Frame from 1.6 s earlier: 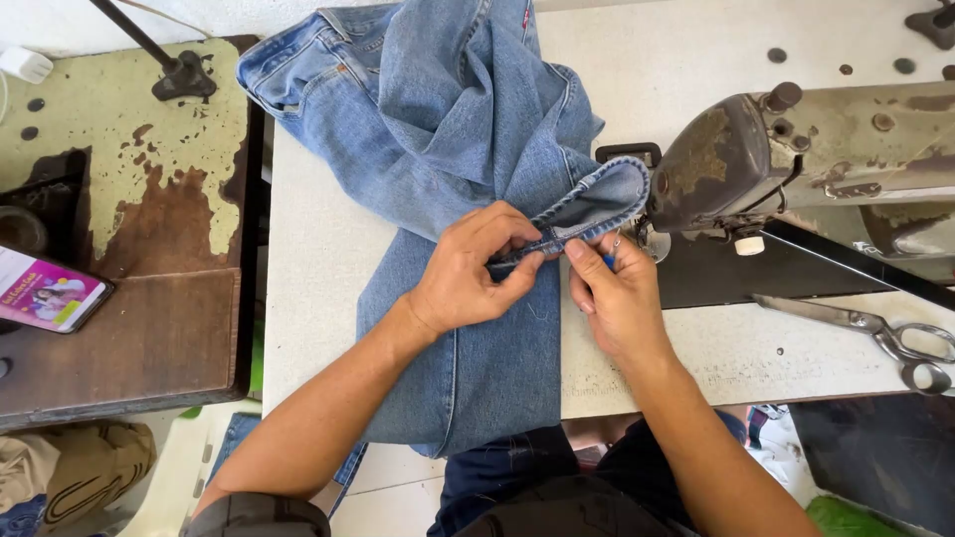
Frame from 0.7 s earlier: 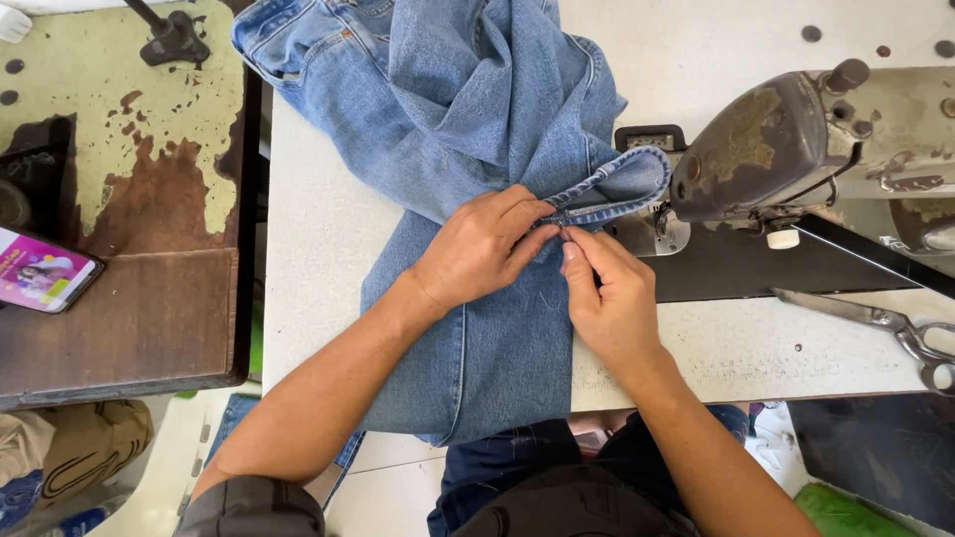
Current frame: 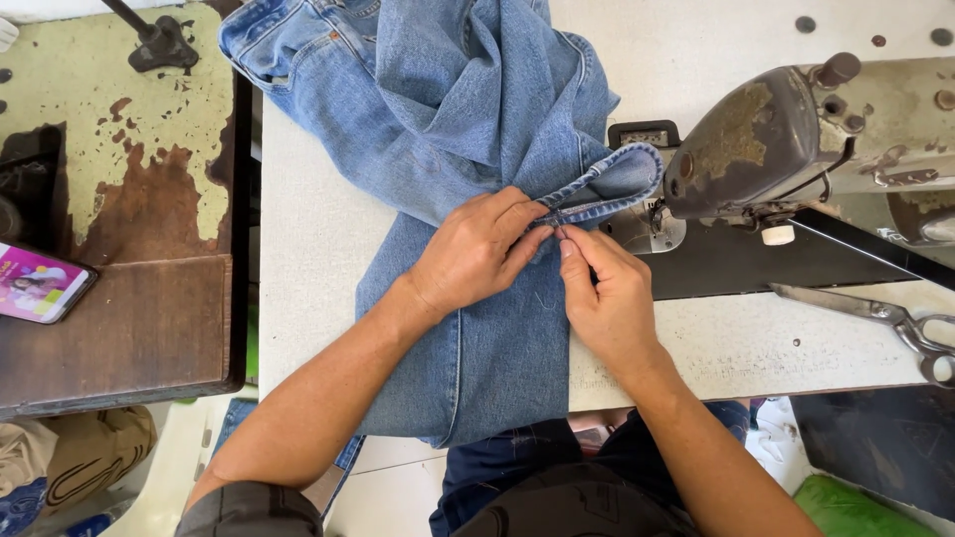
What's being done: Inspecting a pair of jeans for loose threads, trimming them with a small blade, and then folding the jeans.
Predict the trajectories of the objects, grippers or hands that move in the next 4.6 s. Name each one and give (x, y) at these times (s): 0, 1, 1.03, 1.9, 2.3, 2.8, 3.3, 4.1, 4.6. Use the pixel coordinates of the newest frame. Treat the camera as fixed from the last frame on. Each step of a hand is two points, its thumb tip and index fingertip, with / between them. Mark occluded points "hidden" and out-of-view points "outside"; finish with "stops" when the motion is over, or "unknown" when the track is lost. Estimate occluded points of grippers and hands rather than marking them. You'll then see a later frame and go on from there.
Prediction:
left hand: (546, 230)/(546, 212) (549, 230)/(554, 218) (549, 230)/(554, 218) (550, 230)/(553, 214) (551, 232)/(551, 216) (555, 229)/(557, 217) (553, 233)/(556, 217) (559, 235)/(567, 232) (556, 239)/(548, 237)
right hand: (564, 237)/(552, 228) (570, 242)/(556, 234) (568, 242)/(556, 234) (568, 241)/(556, 228) (568, 241)/(556, 228) (570, 236)/(556, 234) (567, 239)/(553, 233) (579, 233)/(565, 250) (566, 249)/(562, 247)

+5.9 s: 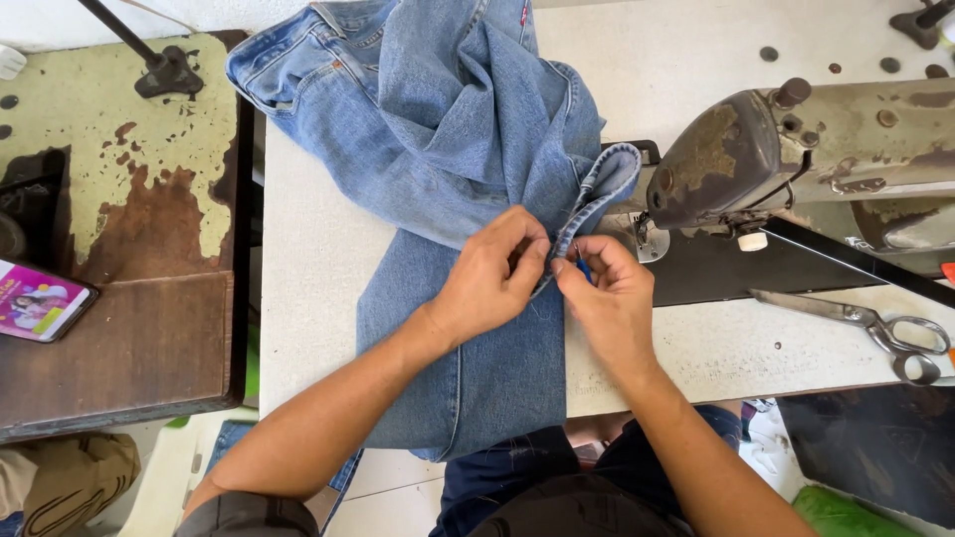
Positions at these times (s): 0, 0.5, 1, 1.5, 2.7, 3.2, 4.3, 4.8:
left hand: (543, 241)/(546, 249) (561, 255)/(561, 271) (577, 291)/(555, 251) (521, 211)/(538, 217) (520, 204)/(542, 203) (517, 207)/(538, 206) (529, 218)/(545, 225) (526, 215)/(541, 232)
right hand: (557, 261)/(563, 253) (554, 276)/(553, 273) (555, 269)/(555, 269) (570, 237)/(559, 216) (561, 235)/(551, 222) (566, 231)/(549, 223) (555, 236)/(557, 242) (547, 237)/(545, 250)

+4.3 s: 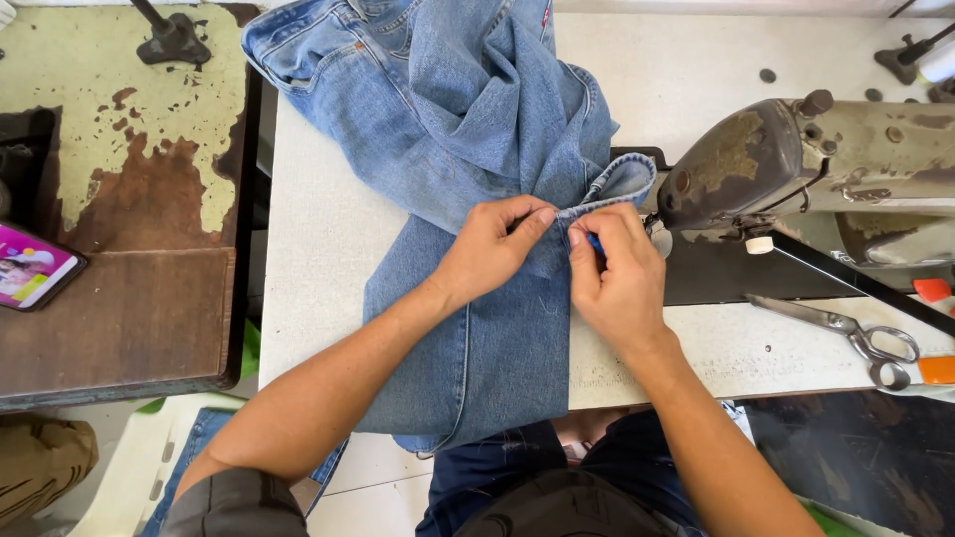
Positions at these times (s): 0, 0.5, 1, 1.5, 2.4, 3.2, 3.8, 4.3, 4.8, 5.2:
right hand: (576, 226)/(576, 233) (567, 228)/(564, 241) (578, 221)/(577, 219) (573, 227)/(563, 222) (572, 221)/(563, 218) (572, 223)/(561, 226) (570, 222)/(561, 226) (571, 221)/(563, 227) (572, 222)/(564, 227) (586, 222)/(571, 228)

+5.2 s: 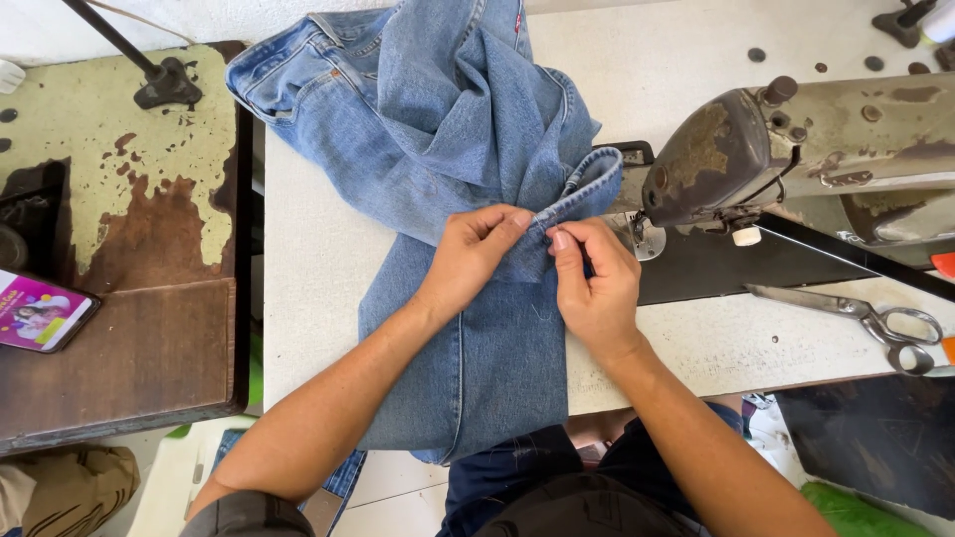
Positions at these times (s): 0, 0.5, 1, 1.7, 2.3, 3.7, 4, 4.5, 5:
light blue jeans: (460, 173) (459, 173) (459, 174) (457, 175) (457, 178) (480, 243) (482, 282) (505, 278) (509, 275)
blue seam ripper: hidden hidden hidden (567, 259) hidden (758, 299) stops
large metal scissors: (849, 307) (849, 307) (849, 307) (849, 307) (849, 307) (849, 307) (849, 307) (849, 307) (844, 274)
left hand: (524, 214)/(538, 223) (524, 214)/(532, 231) (527, 212)/(530, 235) (535, 225)/(533, 243) (533, 227)/(536, 253) (467, 369)/(483, 362) (546, 434)/(549, 420) (582, 386)/(582, 394) (581, 397)/(580, 392)
right hand: (563, 228)/(550, 234) (551, 243)/(543, 238) (550, 238)/(541, 235) (553, 235)/(548, 234) (583, 244)/(572, 284) (587, 314)/(573, 317) (614, 342)/(605, 359) (629, 367)/(630, 385) (856, 299)/(862, 281)

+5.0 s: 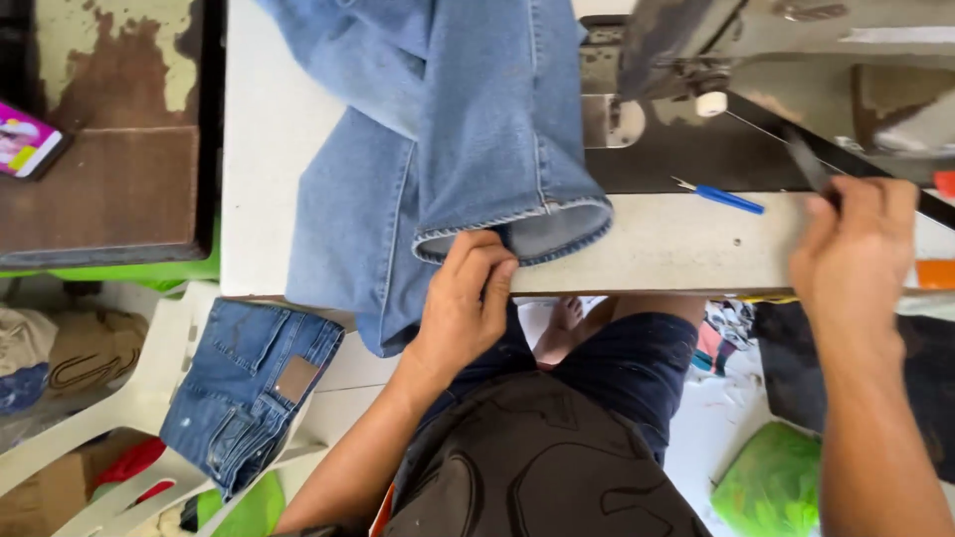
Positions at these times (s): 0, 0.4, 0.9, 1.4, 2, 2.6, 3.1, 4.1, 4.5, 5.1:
large metal scissors: (824, 182) (603, 334) (563, 334) (564, 342) (541, 338) (588, 333) (605, 285) (605, 293) (621, 311) (614, 300)
left hand: (508, 262)/(510, 259) (531, 266)/(527, 257) (525, 258)/(525, 261) (515, 252)/(508, 246) (512, 252)/(500, 257) (512, 236)/(509, 207) (535, 260)/(538, 254) (559, 257)/(560, 236) (553, 247)/(550, 245) (558, 253)/(553, 249)
right hand: (825, 204)/(836, 185) (574, 312)/(572, 339) (537, 297)/(540, 329) (540, 300)/(534, 338) (510, 304)/(514, 339) (587, 226)/(565, 243) (589, 245)/(579, 255) (583, 255)/(578, 258) (627, 260)/(587, 263) (563, 282)/(577, 277)

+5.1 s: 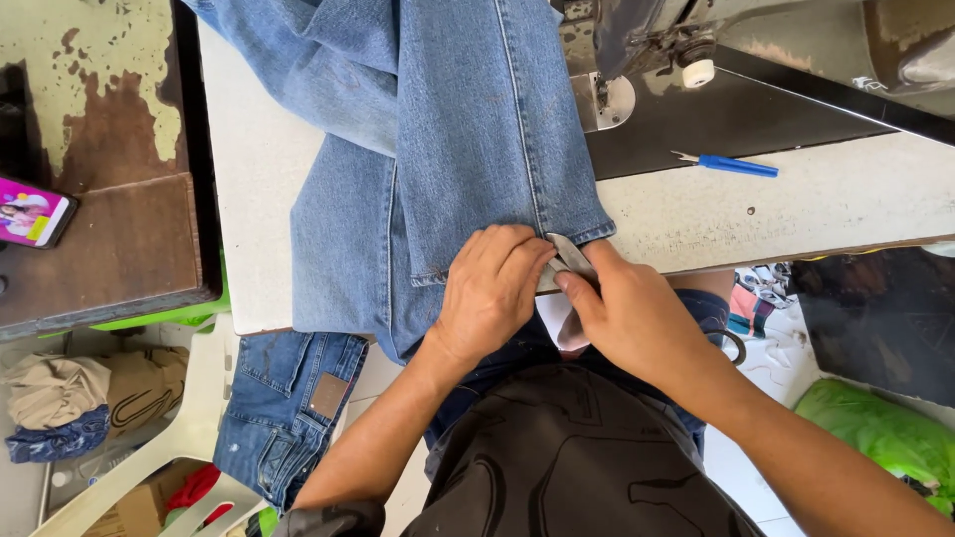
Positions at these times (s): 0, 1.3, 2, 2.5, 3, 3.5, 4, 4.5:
large metal scissors: (619, 291) (610, 287) (635, 300) (632, 290) (800, 212) (863, 206) (863, 206) (801, 224)
left hand: (553, 251)/(547, 248) (534, 261)/(535, 269) (544, 247)/(545, 241) (548, 249)/(546, 249) (511, 348)/(501, 359) (414, 304)/(401, 268) (555, 250)/(553, 240) (540, 242)/(533, 244)
right hand: (566, 277)/(581, 269) (580, 250)/(572, 254) (585, 287)/(596, 303) (571, 273)/(586, 270) (762, 201)/(747, 177) (540, 272)/(541, 231) (731, 217)/(744, 180) (775, 217)/(770, 193)

